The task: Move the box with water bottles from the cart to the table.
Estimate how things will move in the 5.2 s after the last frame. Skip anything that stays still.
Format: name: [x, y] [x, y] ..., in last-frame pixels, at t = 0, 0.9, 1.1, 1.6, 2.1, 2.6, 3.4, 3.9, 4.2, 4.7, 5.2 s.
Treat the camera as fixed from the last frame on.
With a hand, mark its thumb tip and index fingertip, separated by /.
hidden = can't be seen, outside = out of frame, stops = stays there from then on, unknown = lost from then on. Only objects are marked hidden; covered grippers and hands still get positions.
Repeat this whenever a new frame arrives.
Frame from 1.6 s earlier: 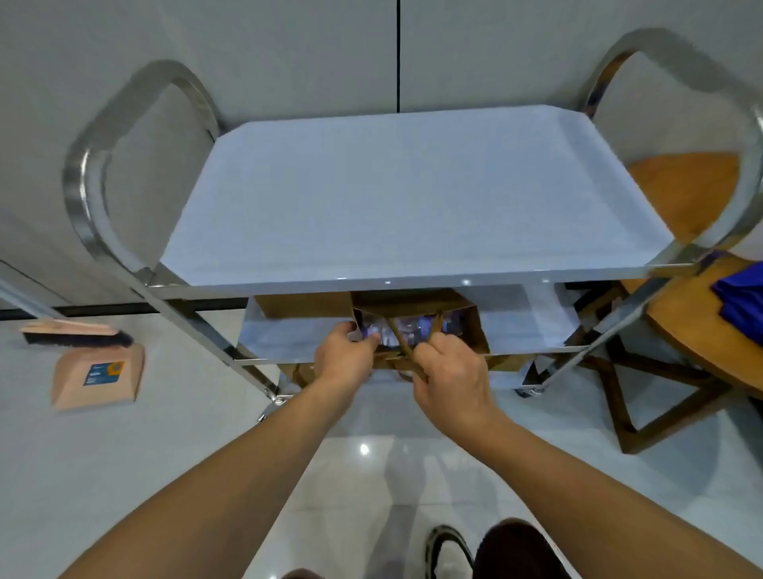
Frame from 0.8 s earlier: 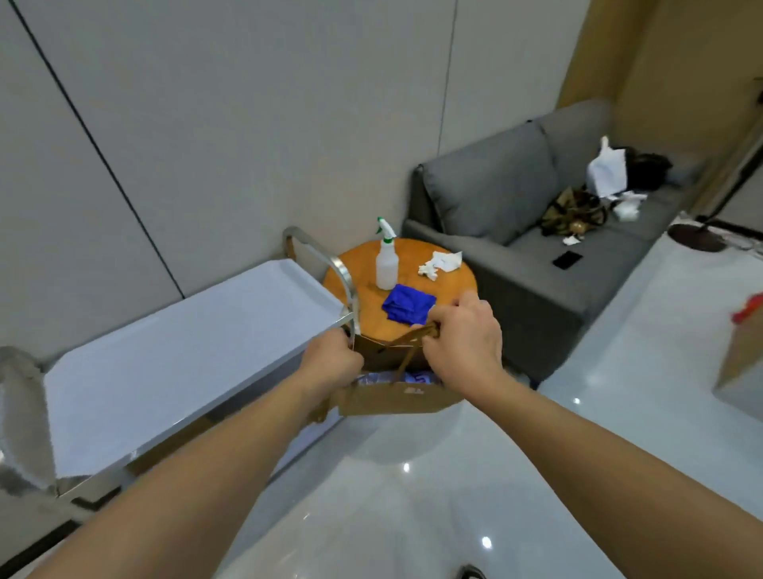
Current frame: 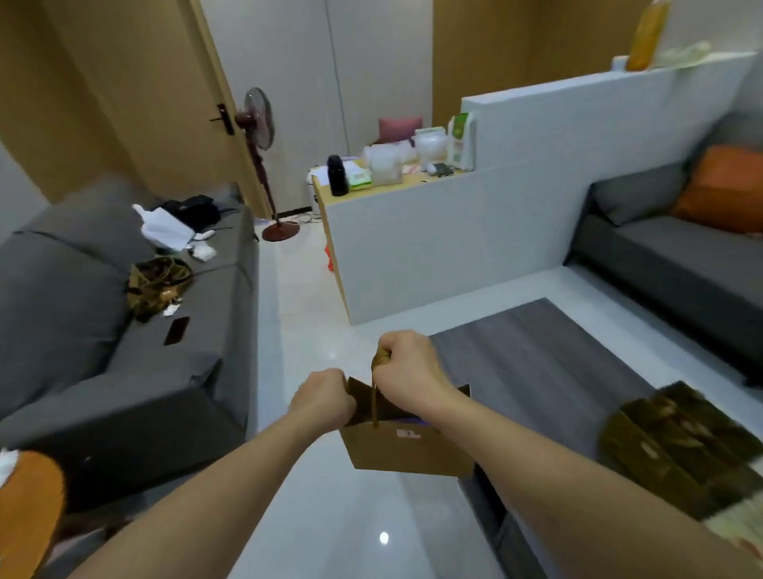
brown paper bag with water bottle: [408, 433] [556, 390] [585, 396] [628, 424] [638, 428] hidden hidden hidden hidden hidden hidden
left hand: [342, 398]/[345, 393] [530, 358]/[538, 354] [556, 360]/[562, 355] [584, 393]/[580, 390] [527, 378]/[522, 374] [310, 411]/[300, 401] unknown
right hand: [395, 372]/[388, 373] [580, 386]/[577, 379] [600, 395]/[598, 389] [628, 427]/[630, 432] [567, 390]/[567, 390] [339, 410]/[327, 392] outside outside outside outside outside

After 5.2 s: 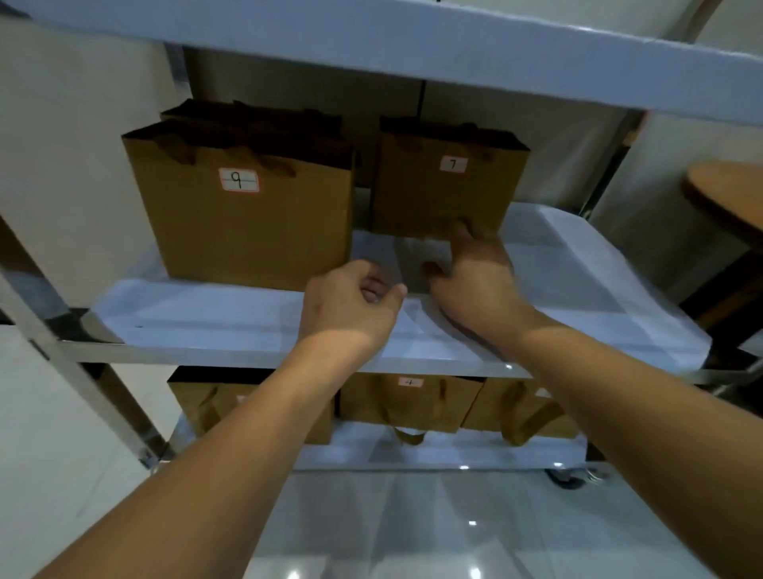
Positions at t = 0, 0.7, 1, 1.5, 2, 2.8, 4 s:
brown paper bag labeled 7: [446, 181] [453, 203] [461, 246] [473, 243] [569, 206] hidden hidden
left hand: [402, 281]/[393, 280] [402, 253]/[386, 261] [407, 267]/[386, 254] [386, 275]/[385, 261] [394, 307]/[395, 318] unknown
right hand: [427, 264]/[438, 222] [482, 242]/[478, 237] [491, 309]/[495, 307] [471, 300]/[465, 300] [555, 393]/[582, 428] unknown

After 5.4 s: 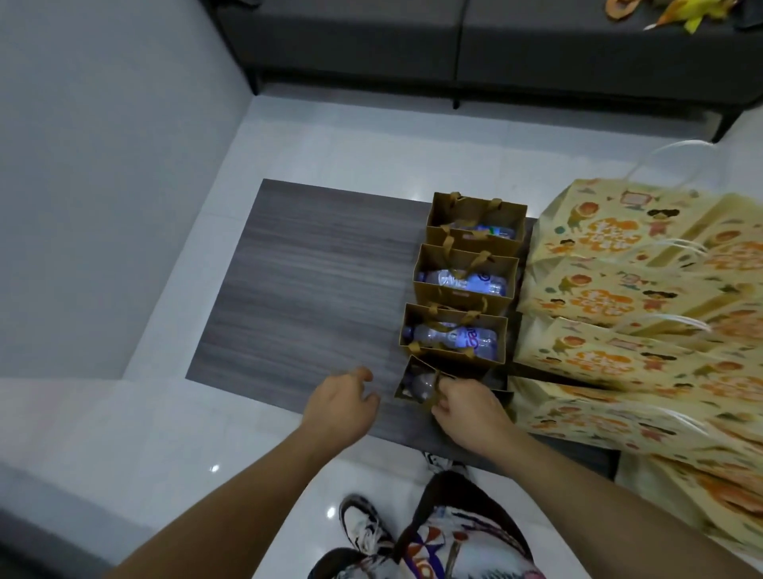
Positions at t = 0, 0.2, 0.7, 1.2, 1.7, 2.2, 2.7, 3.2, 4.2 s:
brown paper bag labeled 7: [444, 388] [443, 387] [451, 370] stops
left hand: [374, 386]/[369, 371] [376, 394]/[370, 380] [311, 453]/[302, 436] outside unknown
right hand: [434, 401]/[434, 398] [432, 394]/[430, 380] [347, 405]/[347, 392] outside unknown

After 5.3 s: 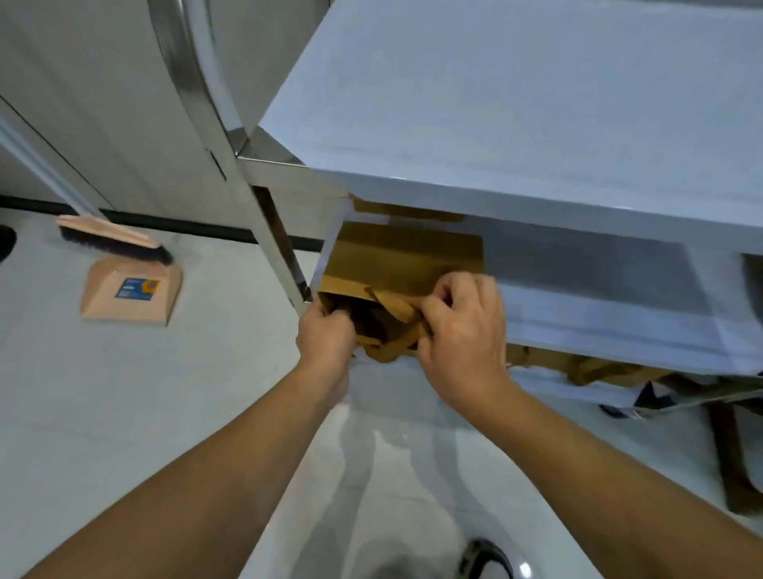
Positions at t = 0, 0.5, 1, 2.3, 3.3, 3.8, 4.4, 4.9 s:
brown paper bag labeled 9: [399, 284] [489, 405] hidden hidden hidden hidden hidden hidden
left hand: [341, 308]/[347, 287] [414, 336]/[389, 354] unknown
right hand: [438, 327]/[433, 314] [509, 310]/[501, 332] unknown

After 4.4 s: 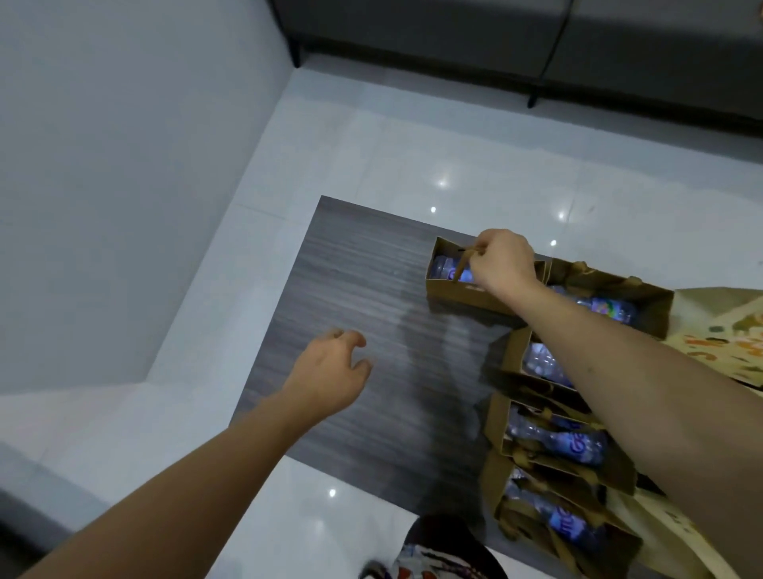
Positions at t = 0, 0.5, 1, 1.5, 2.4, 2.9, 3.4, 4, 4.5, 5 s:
left hand: [369, 357]/[362, 339] [335, 384]/[327, 359] outside unknown
right hand: [484, 258]/[471, 258] [418, 275]/[408, 264] outside outside unknown

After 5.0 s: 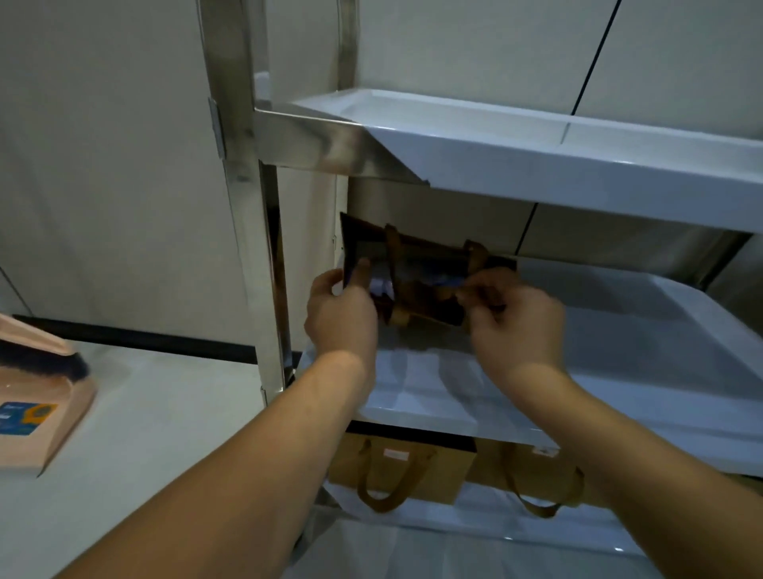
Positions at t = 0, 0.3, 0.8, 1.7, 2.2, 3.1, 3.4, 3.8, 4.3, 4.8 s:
brown paper bag with water bottle: [423, 275] [430, 297] [441, 307] hidden hidden hidden hidden hidden hidden hidden
left hand: [374, 256]/[356, 260] [349, 328]/[353, 305] [361, 358]/[361, 335] unknown
right hand: [468, 288]/[461, 282] [435, 336]/[421, 302] [434, 363]/[433, 365] unknown

